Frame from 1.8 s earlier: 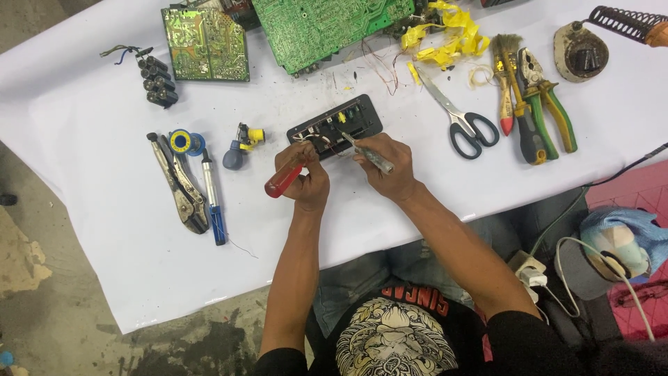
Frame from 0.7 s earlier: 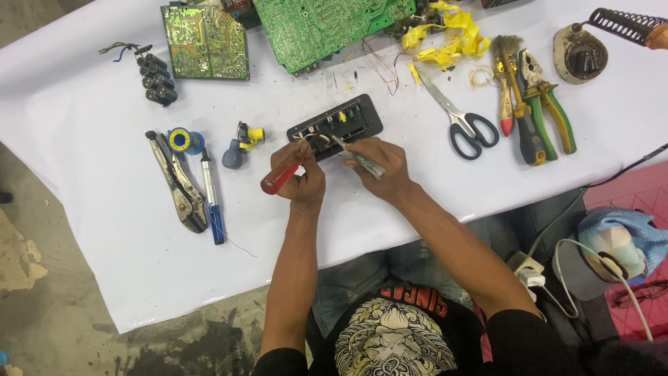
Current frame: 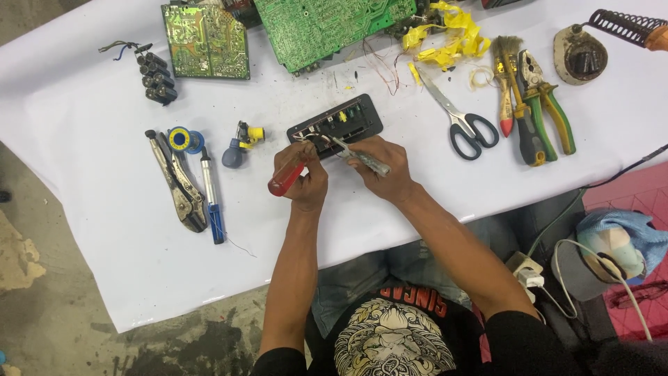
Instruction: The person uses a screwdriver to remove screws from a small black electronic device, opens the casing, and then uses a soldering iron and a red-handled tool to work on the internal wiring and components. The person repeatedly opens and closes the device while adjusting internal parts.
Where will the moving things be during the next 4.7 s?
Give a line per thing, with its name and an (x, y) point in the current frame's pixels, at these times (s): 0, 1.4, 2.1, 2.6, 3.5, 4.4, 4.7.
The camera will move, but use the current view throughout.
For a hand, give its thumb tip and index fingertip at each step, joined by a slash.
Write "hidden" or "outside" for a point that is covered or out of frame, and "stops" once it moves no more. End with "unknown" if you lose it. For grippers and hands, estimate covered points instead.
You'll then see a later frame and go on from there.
red-handled screwdriver: (288, 174) (281, 172) (290, 172) (287, 173) (288, 174) (289, 188) (317, 183)
clear-handled tester screwdriver: (366, 161) (395, 143) (390, 145) (393, 148) (375, 154) (393, 155) (389, 150)
left hand: (310, 144)/(307, 148) (313, 142)/(310, 149) (316, 143)/(311, 152) (315, 145)/(311, 151) (314, 147)/(310, 152) (317, 154)/(313, 160) (338, 154)/(330, 158)
right hand: (346, 154)/(347, 147) (378, 137)/(380, 134) (372, 139)/(375, 134) (374, 142)/(376, 136) (357, 149)/(360, 142) (375, 151)/(378, 146) (371, 146)/(375, 141)

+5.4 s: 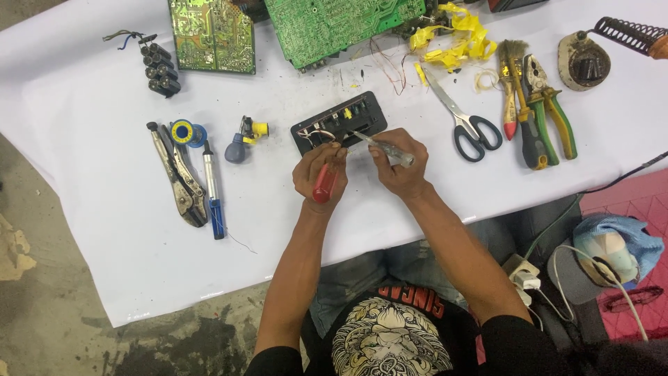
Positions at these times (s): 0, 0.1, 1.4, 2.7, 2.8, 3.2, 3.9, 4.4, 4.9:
red-handled screwdriver: (326, 181) (320, 180) (314, 164) (315, 161) (313, 161) (311, 161) (316, 161) (314, 159) (305, 157)
clear-handled tester screwdriver: (389, 150) (401, 144) (408, 135) (386, 118) (391, 115) (388, 122) (379, 133) (376, 134) (366, 132)
left hand: (345, 148)/(337, 152) (342, 147)/(333, 149) (332, 137)/(319, 140) (333, 137)/(320, 137) (332, 137)/(320, 138) (328, 136)/(319, 140) (331, 137)/(321, 139) (330, 137)/(317, 138) (320, 134)/(311, 137)
right hand: (370, 145)/(374, 140) (384, 137)/(385, 135) (394, 132)/(396, 123) (358, 120)/(362, 117) (365, 116)/(369, 112) (362, 123)/(365, 116) (352, 127)/(356, 127) (350, 131)/(354, 129) (339, 126)/(343, 126)

